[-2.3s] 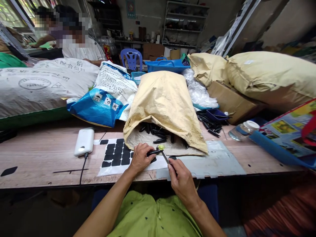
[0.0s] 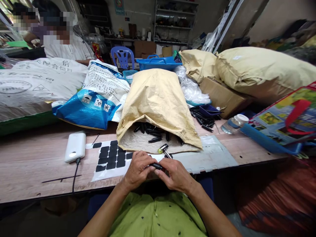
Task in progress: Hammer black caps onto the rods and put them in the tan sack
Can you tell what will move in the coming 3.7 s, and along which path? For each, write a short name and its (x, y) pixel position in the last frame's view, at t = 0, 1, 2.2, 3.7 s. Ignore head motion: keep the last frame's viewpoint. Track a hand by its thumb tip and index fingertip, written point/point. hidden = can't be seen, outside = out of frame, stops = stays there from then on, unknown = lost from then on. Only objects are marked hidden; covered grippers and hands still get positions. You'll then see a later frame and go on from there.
short black rod: (157, 166) (162, 178) (153, 149) (152, 152)
left hand: (155, 166)/(158, 164) (158, 178)/(162, 175) (152, 149)/(154, 150) (152, 153)/(154, 151)
right hand: (157, 171)/(158, 170) (162, 186)/(164, 183) (170, 159)/(166, 147) (177, 160)/(174, 152)

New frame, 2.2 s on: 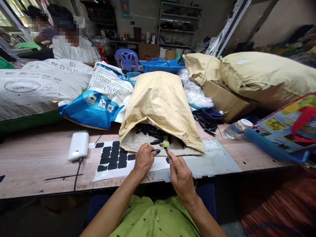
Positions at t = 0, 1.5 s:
small mallet with yellow tip and black handle: (170, 161) (179, 165)
right hand: (172, 162)/(169, 150) (179, 163)/(176, 155)

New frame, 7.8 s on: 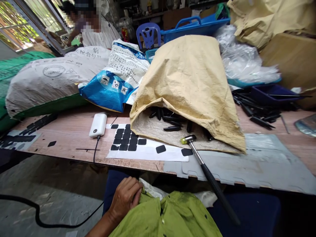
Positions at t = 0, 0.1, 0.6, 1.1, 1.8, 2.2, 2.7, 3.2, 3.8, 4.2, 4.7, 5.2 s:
small mallet with yellow tip and black handle: (204, 167) (204, 167) (204, 167) (204, 167) (205, 168) (200, 182) (190, 180) (197, 177) (206, 171) (213, 179) stops
short black rod: (172, 128) (172, 128) (172, 128) (172, 128) (169, 149) (170, 151) (169, 151) (170, 151) (171, 150) (172, 155) (173, 159) (170, 189)
left hand: (139, 187)/(143, 187) (139, 187)/(144, 187) (140, 191)/(144, 191) (160, 151)/(162, 145) (170, 153)/(171, 149) (170, 155)/(170, 150) (169, 155)/(170, 151) (170, 155)/(170, 151) (168, 148)/(169, 153) (168, 150)/(164, 158) (168, 152)/(164, 160) (169, 153)/(167, 159)

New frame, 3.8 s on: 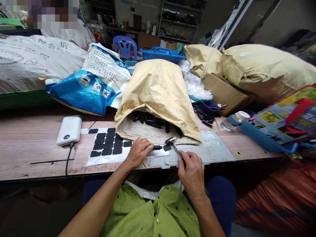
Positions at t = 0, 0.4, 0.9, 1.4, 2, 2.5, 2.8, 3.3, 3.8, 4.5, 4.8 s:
small mallet with yellow tip and black handle: (182, 159) (187, 163) (187, 163) (187, 163) (187, 163) (187, 163) (187, 163) (187, 163) (187, 163) (185, 161) (184, 168)
short black rod: (155, 147) (157, 151) (158, 155) (158, 180) hidden hidden hidden hidden hidden hidden hidden
short black rod: hidden hidden hidden hidden hidden (153, 135) (154, 141) (158, 150) (155, 156) (155, 151) (157, 149)
left hand: (154, 145)/(154, 150) (155, 147)/(151, 155) (154, 149)/(150, 157) (155, 149)/(153, 156) (154, 124)/(153, 121) (157, 137)/(154, 134) (158, 144)/(153, 139) (157, 149)/(152, 147) (156, 147)/(158, 144) (157, 154)/(158, 149) (158, 152)/(159, 148)
right hand: (182, 158)/(180, 151) (160, 157)/(161, 145) (157, 155)/(158, 157) (158, 181)/(161, 180) (158, 187)/(154, 181) (157, 187)/(154, 185) (157, 187)/(153, 186) (156, 189)/(153, 190) (152, 173)/(152, 179) (184, 162)/(185, 161) (181, 167)/(182, 157)

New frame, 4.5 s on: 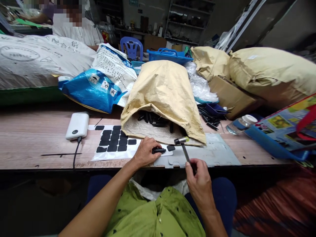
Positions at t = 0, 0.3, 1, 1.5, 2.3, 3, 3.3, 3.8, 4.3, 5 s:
small mallet with yellow tip and black handle: (189, 162) (188, 168) (177, 167) (189, 158) (186, 161) (188, 163) (188, 162) (188, 163) (188, 163) (181, 164)
short black rod: hidden hidden hidden hidden hidden hidden hidden (161, 128) (160, 148) (160, 148)
left hand: (160, 154)/(162, 149) (161, 152)/(163, 147) (162, 153)/(163, 146) (161, 147)/(163, 146) (158, 145)/(162, 144) (154, 186)/(156, 179) (170, 150)/(168, 149) (161, 131)/(159, 130) (162, 151)/(161, 147) (161, 151)/(162, 148)
right hand: (188, 163)/(189, 163) (184, 168)/(186, 158) (175, 167)/(171, 153) (190, 160)/(186, 149) (189, 161)/(184, 152) (189, 161)/(184, 151) (189, 162)/(184, 151) (189, 161)/(184, 151) (188, 161)/(185, 151) (184, 164)/(177, 154)

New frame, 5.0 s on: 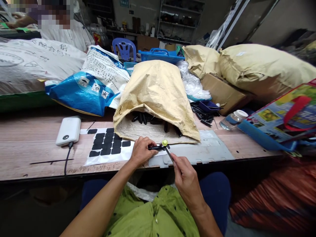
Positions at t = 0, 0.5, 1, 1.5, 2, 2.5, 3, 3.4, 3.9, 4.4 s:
small mallet with yellow tip and black handle: (174, 162) (173, 160) (181, 156) (186, 161) stops
short black rod: (155, 147) (155, 147) (153, 142) (162, 153) (159, 153) (162, 156) (163, 159) hidden hidden hidden
left hand: (156, 151)/(156, 147) (157, 150)/(156, 147) (152, 140)/(154, 148) (158, 148)/(156, 157) (160, 155)/(161, 152) (159, 155)/(161, 155) (159, 157)/(159, 159) (159, 155)/(159, 156) (149, 128)/(149, 126) (142, 121)/(140, 124)
right hand: (177, 162)/(171, 152) (176, 161)/(170, 152) (182, 155)/(178, 148) (163, 155)/(161, 148) (163, 157)/(163, 150) (161, 159)/(163, 160) (160, 160)/(164, 168) (157, 187)/(160, 189) (158, 187)/(157, 185) (164, 182)/(160, 183)

